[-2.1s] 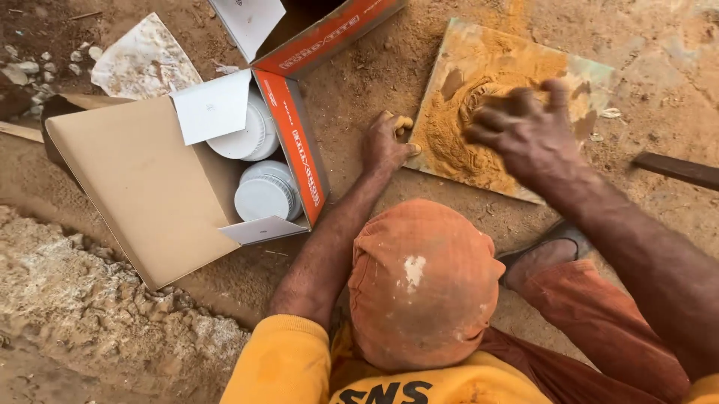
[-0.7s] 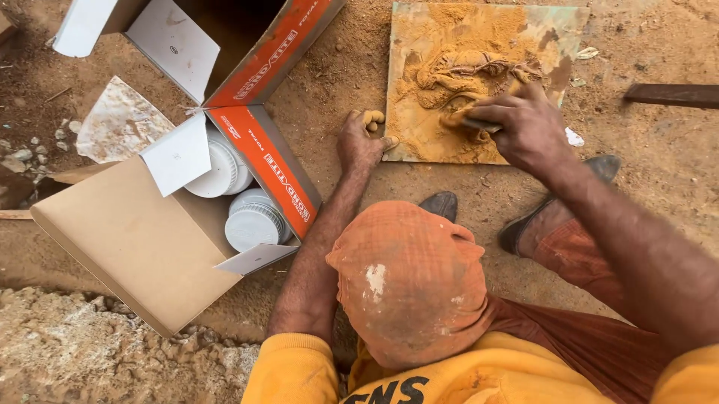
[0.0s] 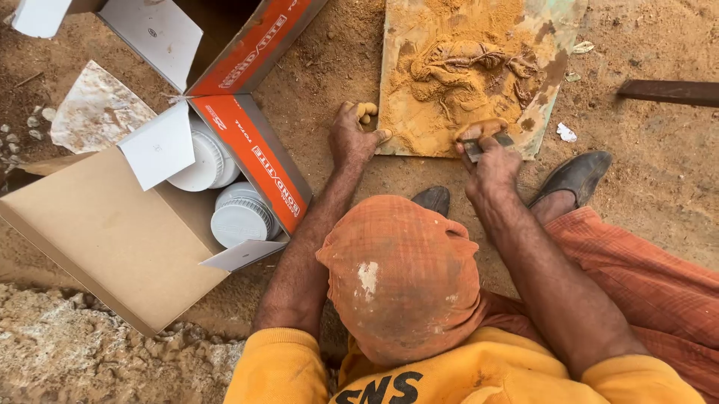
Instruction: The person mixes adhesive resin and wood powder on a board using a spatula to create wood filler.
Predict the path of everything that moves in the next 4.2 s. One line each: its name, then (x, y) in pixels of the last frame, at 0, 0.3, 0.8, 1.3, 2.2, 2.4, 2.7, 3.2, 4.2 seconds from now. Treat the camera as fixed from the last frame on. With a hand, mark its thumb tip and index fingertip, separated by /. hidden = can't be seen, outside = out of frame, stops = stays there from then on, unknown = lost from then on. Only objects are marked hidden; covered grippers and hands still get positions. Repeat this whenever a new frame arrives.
flat metal spatula: (483, 141) (472, 96) (472, 105) (472, 111) (488, 68) (487, 98) (477, 108) (423, 58) (474, 89)
ochre wood filler putty: (467, 74) (460, 72) (461, 74) (456, 77) (448, 74) (455, 72) (461, 73) (437, 84) (455, 70)
right hand: (482, 135)/(480, 132) (476, 92)/(473, 87) (497, 104)/(474, 76) (472, 102)/(467, 101) (503, 71)/(491, 58) (503, 104)/(483, 95) (486, 113)/(475, 86) (423, 60)/(422, 58) (495, 110)/(468, 93)

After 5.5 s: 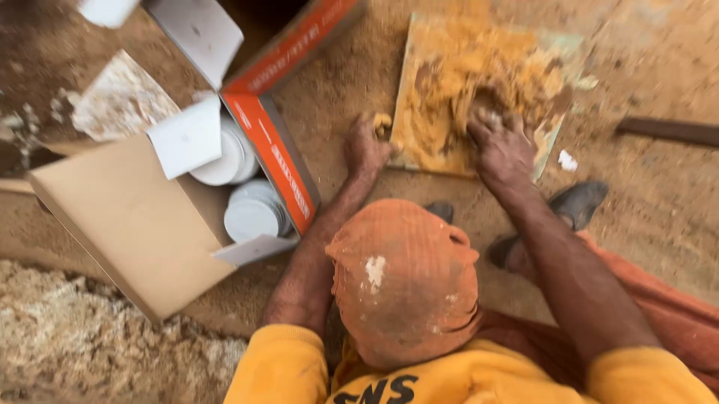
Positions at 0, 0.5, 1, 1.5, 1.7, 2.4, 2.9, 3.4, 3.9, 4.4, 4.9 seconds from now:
flat metal spatula: (479, 126) (483, 122) (500, 129) (457, 114) (485, 97) (524, 61) (497, 95) (501, 84) (465, 123) (480, 139) (554, 79)
ochre wood filler putty: (472, 94) (465, 95) (471, 97) (473, 84) (467, 84) (476, 85) (461, 80) (462, 85) (469, 81) (477, 92) (491, 75)
right hand: (487, 137)/(476, 108) (482, 120)/(486, 121) (513, 120)/(484, 108) (460, 120)/(461, 112) (507, 108)/(491, 102) (519, 57)/(521, 50) (504, 105)/(497, 103) (509, 73)/(504, 72) (453, 130)/(460, 128) (465, 150)/(463, 131) (555, 93)/(554, 96)

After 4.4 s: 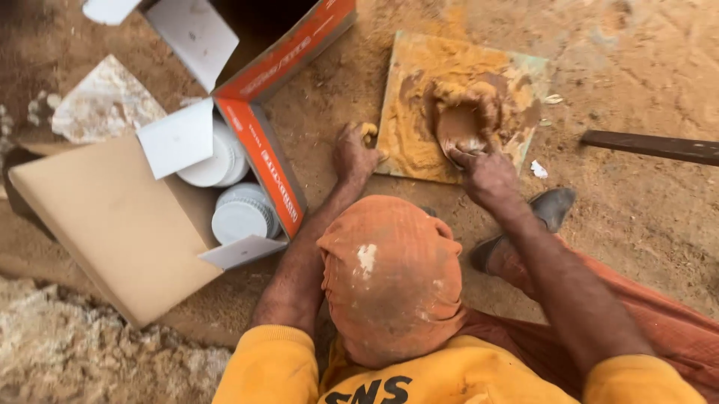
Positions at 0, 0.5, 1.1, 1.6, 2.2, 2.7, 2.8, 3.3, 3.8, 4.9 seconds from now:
flat metal spatula: (467, 150) (535, 97) (536, 170) (494, 93) (418, 110) (408, 133) (422, 126) (434, 148) (476, 142) (478, 111)
ochre wood filler putty: (465, 105) (477, 91) (481, 113) (465, 102) (451, 106) (472, 103) (470, 103) (466, 104) (469, 101) (455, 98)
right hand: (453, 161)/(451, 142) (536, 110)/(535, 113) (529, 160)/(528, 160) (498, 107)/(500, 99) (425, 107)/(417, 99) (416, 149)/(398, 149) (421, 158)/(402, 153) (433, 171)/(425, 155) (481, 159)/(466, 150) (488, 131)/(496, 114)

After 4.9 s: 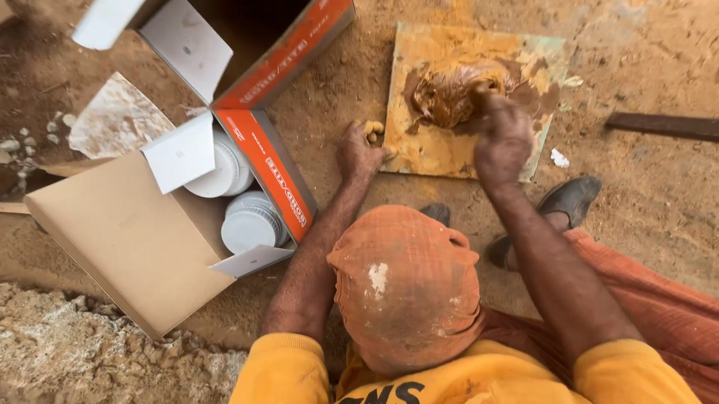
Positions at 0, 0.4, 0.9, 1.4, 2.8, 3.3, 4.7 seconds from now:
flat metal spatula: (483, 103) (502, 98) (485, 110) (456, 134) (476, 142) (486, 144) (519, 118)
left hand: (392, 155)/(379, 136) (387, 156)/(376, 137) (389, 154)/(372, 134) (394, 154)/(379, 134) (228, 170)/(215, 155) (288, 18)/(294, 10) (434, 76)/(423, 89)
right hand: (495, 123)/(502, 105) (497, 103)/(498, 95) (505, 115)/(493, 103) (457, 133)/(448, 134) (490, 163)/(473, 139) (493, 165)/(480, 140) (528, 129)/(527, 115)

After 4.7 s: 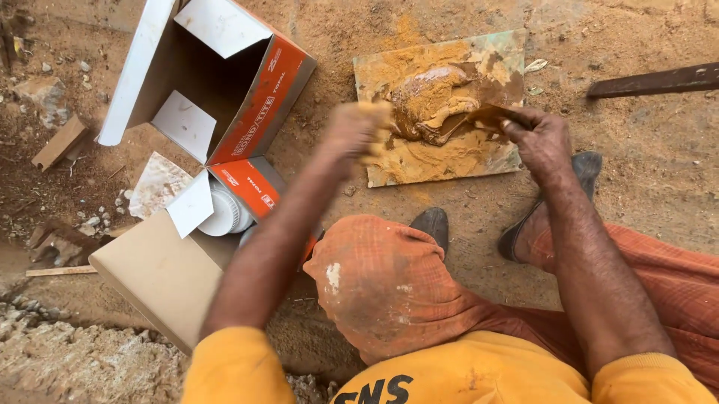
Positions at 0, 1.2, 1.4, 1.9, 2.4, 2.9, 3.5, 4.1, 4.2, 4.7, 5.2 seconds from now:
flat metal spatula: (494, 118) (482, 130) (483, 130) (487, 127) (484, 128) (463, 145) (472, 136) (482, 164) (481, 149) (463, 150) (470, 147)
ochre wood filler putty: (436, 103) (436, 103) (436, 103) (436, 103) (436, 103) (425, 116) (428, 125) (436, 116) (436, 113) (424, 118) (426, 121)
left hand: (387, 106)/(381, 119) (243, 102)/(243, 101) (234, 91)/(236, 88) (424, 132)/(429, 131) (443, 123)/(445, 106) (395, 184)/(362, 153) stops
right hand: (506, 126)/(502, 114) (486, 139)/(487, 124) (486, 139)/(488, 123) (495, 130)/(494, 121) (491, 135)/(490, 126) (481, 140)/(459, 130) (485, 138)/(463, 133) (480, 158)/(486, 153) (481, 142)/(483, 143) (476, 148)/(458, 129) (471, 141)/(455, 148)

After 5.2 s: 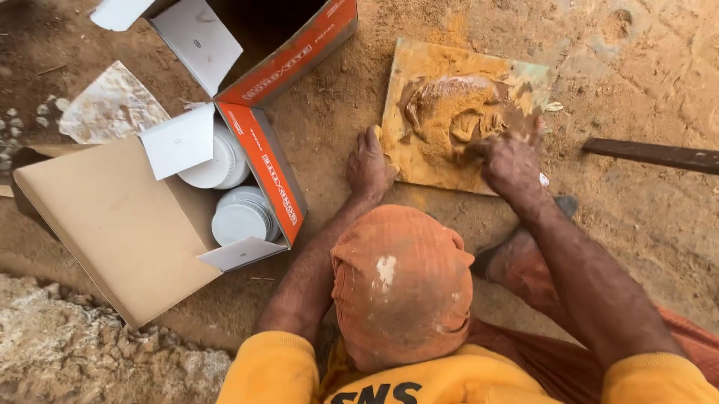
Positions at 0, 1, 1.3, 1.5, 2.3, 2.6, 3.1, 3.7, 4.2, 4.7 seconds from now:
flat metal spatula: (479, 150) (470, 152) (494, 131) (496, 129) (464, 195) (467, 159) (482, 149) (469, 139) (494, 140) (479, 180)
right hand: (483, 144)/(463, 147) (496, 145)/(464, 134) (502, 135)/(486, 136) (502, 141)/(494, 135) (466, 191)/(472, 185) (474, 152)/(484, 147) (490, 163)/(475, 152) (488, 165)/(467, 161) (504, 143)/(492, 140) (482, 175)/(485, 172)

